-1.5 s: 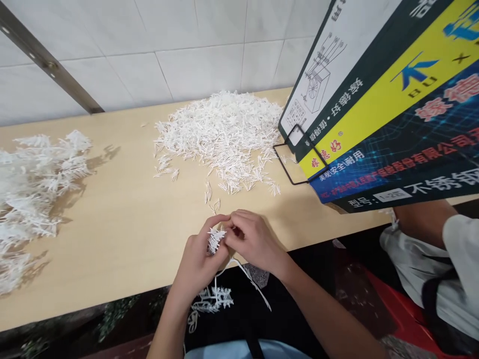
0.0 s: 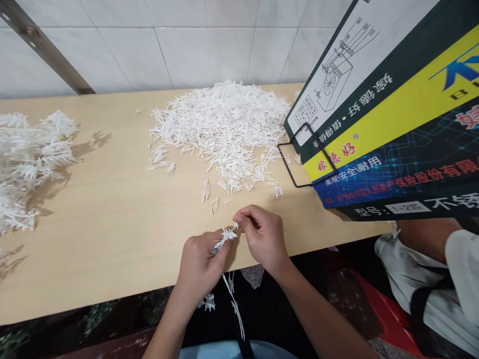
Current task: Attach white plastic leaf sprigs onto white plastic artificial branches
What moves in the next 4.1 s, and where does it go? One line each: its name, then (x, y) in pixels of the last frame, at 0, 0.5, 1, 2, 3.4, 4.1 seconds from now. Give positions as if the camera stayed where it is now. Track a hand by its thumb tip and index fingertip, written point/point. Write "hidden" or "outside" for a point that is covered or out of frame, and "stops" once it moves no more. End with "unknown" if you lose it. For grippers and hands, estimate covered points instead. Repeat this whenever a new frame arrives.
white plastic branch with leaf sprigs: (225, 249) (237, 249) (226, 245) (225, 246) (229, 249) (235, 257)
left hand: (230, 237)/(231, 251) (241, 233)/(248, 237) (233, 222)/(235, 231) (235, 225)/(230, 215) (235, 233)/(232, 247) (242, 236)/(233, 258)
right hand: (237, 213)/(236, 224) (257, 202)/(253, 211) (243, 217)/(232, 219) (237, 217)/(235, 222) (248, 211)/(240, 196) (244, 211)/(239, 200)

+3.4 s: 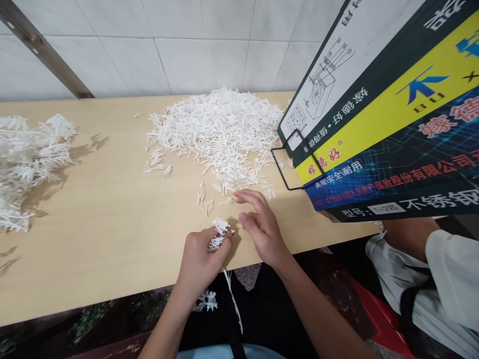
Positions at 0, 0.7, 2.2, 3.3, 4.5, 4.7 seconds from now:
left hand: (228, 234)/(225, 247) (235, 236)/(226, 258) (235, 232)/(236, 236) (229, 238)/(231, 248) (229, 235)/(230, 246) (234, 233)/(233, 244)
right hand: (240, 212)/(233, 197) (236, 211)/(232, 202) (238, 216)/(239, 230) (263, 196)/(257, 210) (228, 235)/(224, 239) (233, 226)/(232, 232)

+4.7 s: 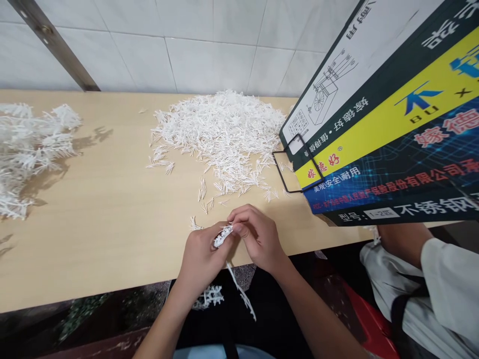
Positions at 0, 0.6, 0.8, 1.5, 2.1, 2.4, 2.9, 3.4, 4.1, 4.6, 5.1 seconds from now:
white plastic branch with leaf sprigs: (225, 253) (222, 255) (222, 255) (225, 260) (227, 263) (228, 262) (228, 260) (221, 259) (221, 259) (217, 260) (217, 261)
left hand: (233, 231)/(232, 243) (230, 232)/(224, 252) (232, 232)/(226, 249) (230, 237)/(228, 249) (239, 238)/(232, 257) (239, 236)/(233, 252) (234, 236)/(229, 255) (232, 230)/(236, 231) (234, 235)/(235, 237) (225, 227)/(228, 219) (228, 229)/(224, 226)
right hand: (234, 224)/(232, 230) (237, 219)/(236, 200) (227, 233)/(225, 232) (228, 237)/(226, 236) (269, 194)/(264, 204) (252, 202)/(254, 185) (235, 213)/(232, 217) (235, 220)/(231, 214) (245, 218)/(243, 213) (237, 228)/(229, 220) (237, 223)/(231, 215)

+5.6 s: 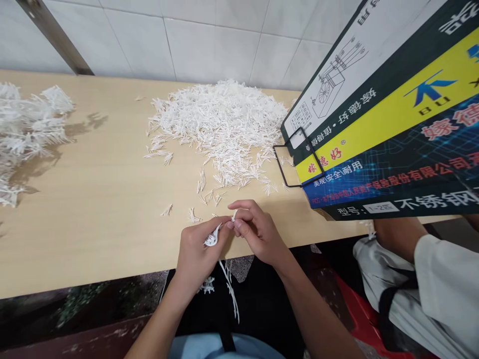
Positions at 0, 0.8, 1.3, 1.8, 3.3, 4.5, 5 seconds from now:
white plastic branch with leaf sprigs: (217, 253) (215, 253) (217, 253) (219, 252) (214, 253) (218, 250) (224, 246)
left hand: (230, 224)/(235, 225) (227, 222)/(230, 217) (227, 225)/(229, 226) (227, 223)/(224, 236) (223, 218)/(221, 232) (230, 218)/(225, 210) (234, 227)/(231, 213)
right hand: (237, 221)/(228, 209) (234, 223)/(230, 219) (235, 224)/(222, 221) (239, 215)/(238, 220) (245, 203)/(243, 211) (245, 206)/(251, 184) (236, 224)/(237, 230)

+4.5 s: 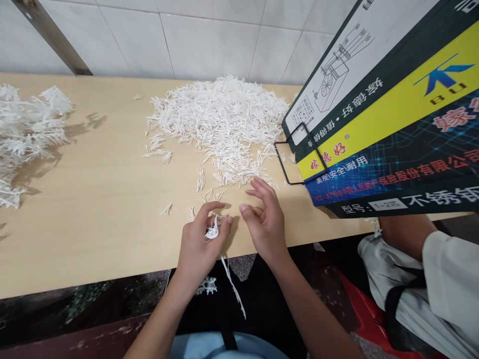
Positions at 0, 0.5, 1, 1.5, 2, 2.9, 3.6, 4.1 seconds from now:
left hand: (230, 217)/(225, 208) (234, 226)/(231, 211) (226, 222)/(228, 220) (231, 219)/(224, 196) (227, 218)/(230, 224) (227, 222)/(228, 230) (224, 225)/(225, 234) (225, 220)/(227, 222)
right hand: (245, 205)/(251, 182) (236, 223)/(236, 229) (243, 173)/(239, 175) (230, 208)/(230, 210) (230, 211)/(232, 217) (232, 212)/(235, 220) (247, 195)/(248, 206) (244, 224)/(248, 244)

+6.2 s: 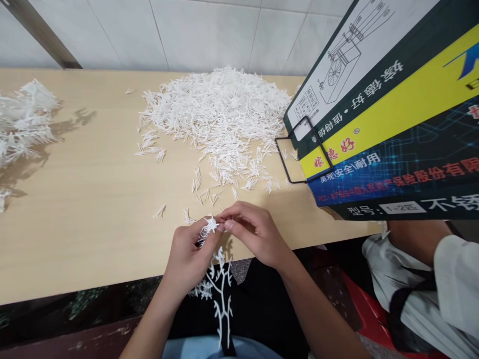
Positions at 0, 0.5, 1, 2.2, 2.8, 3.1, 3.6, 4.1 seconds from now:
white plastic branch with leaf sprigs: (218, 259) (228, 257) (219, 261) (216, 275) (217, 271) (223, 275) (220, 273) (221, 269)
left hand: (222, 224)/(226, 230) (231, 227)/(234, 236) (220, 220)/(221, 222) (225, 225)/(216, 241) (221, 230)/(218, 240) (226, 233)/(221, 244) (224, 231)/(214, 249) (226, 231)/(216, 248)
right hand: (226, 222)/(220, 223) (240, 208)/(247, 229) (224, 216)/(222, 222) (224, 225)/(217, 202) (249, 206)/(239, 223) (226, 227)/(224, 229) (223, 227)/(223, 230) (248, 194)/(245, 182)

